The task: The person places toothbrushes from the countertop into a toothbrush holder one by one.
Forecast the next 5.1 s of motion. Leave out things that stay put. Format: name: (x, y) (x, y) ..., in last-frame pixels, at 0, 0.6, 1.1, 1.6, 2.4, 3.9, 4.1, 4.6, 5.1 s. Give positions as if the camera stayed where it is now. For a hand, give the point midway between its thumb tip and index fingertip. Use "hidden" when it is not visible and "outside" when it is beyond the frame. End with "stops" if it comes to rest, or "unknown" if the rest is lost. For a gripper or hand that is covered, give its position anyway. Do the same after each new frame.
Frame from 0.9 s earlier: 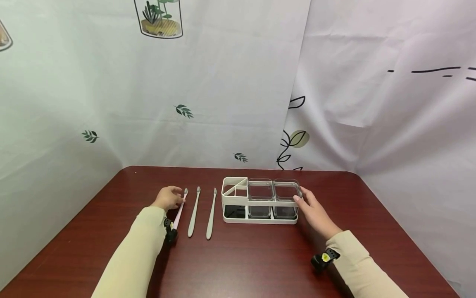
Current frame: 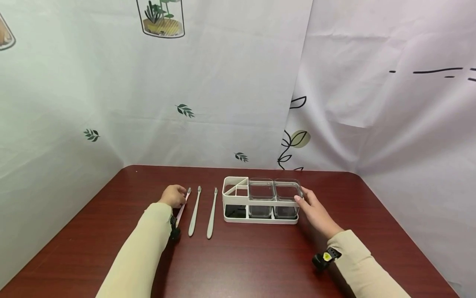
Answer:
pink toothbrush: (181, 211) (181, 211) (181, 209) (184, 201) (197, 185) (225, 165) (228, 167) (234, 172) (240, 180)
left hand: (179, 199) (179, 200) (179, 194) (180, 182) (187, 164) (211, 151) (215, 152) (226, 158) (234, 166)

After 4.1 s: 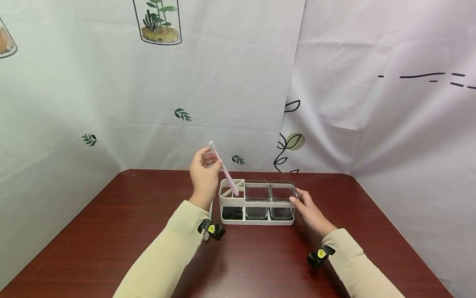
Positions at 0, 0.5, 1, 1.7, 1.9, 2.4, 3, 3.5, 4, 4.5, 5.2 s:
pink toothbrush: (225, 169) (231, 173) (236, 181) (239, 187) (240, 189) stops
left hand: (212, 155) (223, 160) (230, 168) (235, 175) (237, 176) (240, 178) (240, 176) (231, 171) (207, 166) (191, 171) (185, 182)

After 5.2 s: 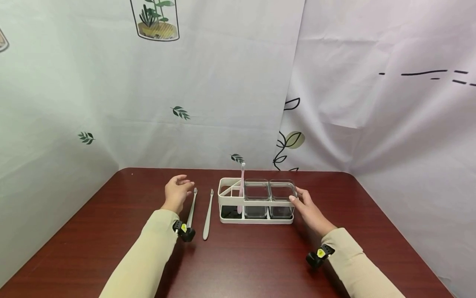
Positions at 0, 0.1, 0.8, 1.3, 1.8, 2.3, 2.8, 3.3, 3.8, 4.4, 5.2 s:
pale gray toothbrush: (191, 214) (191, 214) (191, 214) (191, 214) (192, 212) (192, 212) (192, 208) (193, 205) (195, 200) (199, 186) (211, 172)
left hand: (184, 181) (184, 182) (186, 191) (189, 195) (189, 196) (190, 197) (189, 194) (189, 189) (190, 181) (189, 165) (197, 153)

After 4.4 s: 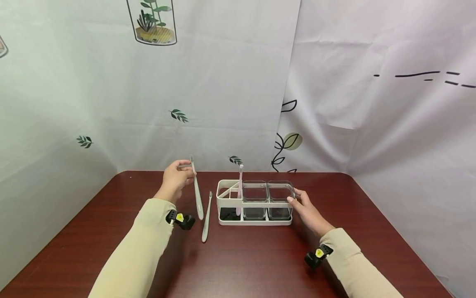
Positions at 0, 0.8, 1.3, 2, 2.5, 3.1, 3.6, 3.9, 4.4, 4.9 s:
pale gray toothbrush: (197, 188) (209, 174) (214, 168) (225, 171) (231, 181) (232, 188) stops
left hand: (187, 167) (196, 155) (198, 152) (214, 158) (224, 167) (226, 174) stops

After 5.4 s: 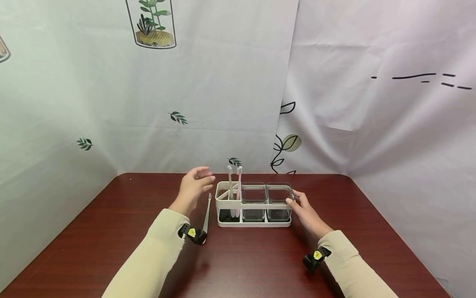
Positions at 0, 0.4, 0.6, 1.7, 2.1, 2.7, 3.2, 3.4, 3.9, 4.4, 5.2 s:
pale gray toothbrush: (207, 219) (207, 219) (207, 219) (207, 219) (207, 219) (207, 219) (207, 218) (207, 218) (206, 217) (205, 211) (203, 200)
left hand: (207, 173) (200, 181) (201, 186) (202, 200) (205, 203) (205, 205) (206, 205) (206, 205) (205, 203) (201, 194) (198, 178)

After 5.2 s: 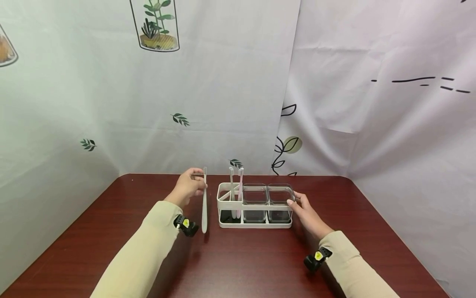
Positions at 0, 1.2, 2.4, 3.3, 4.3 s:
pale gray toothbrush: (205, 200) (218, 184) (222, 172) (228, 182) (232, 195)
left hand: (200, 178) (208, 161) (208, 156) (217, 168) (224, 182)

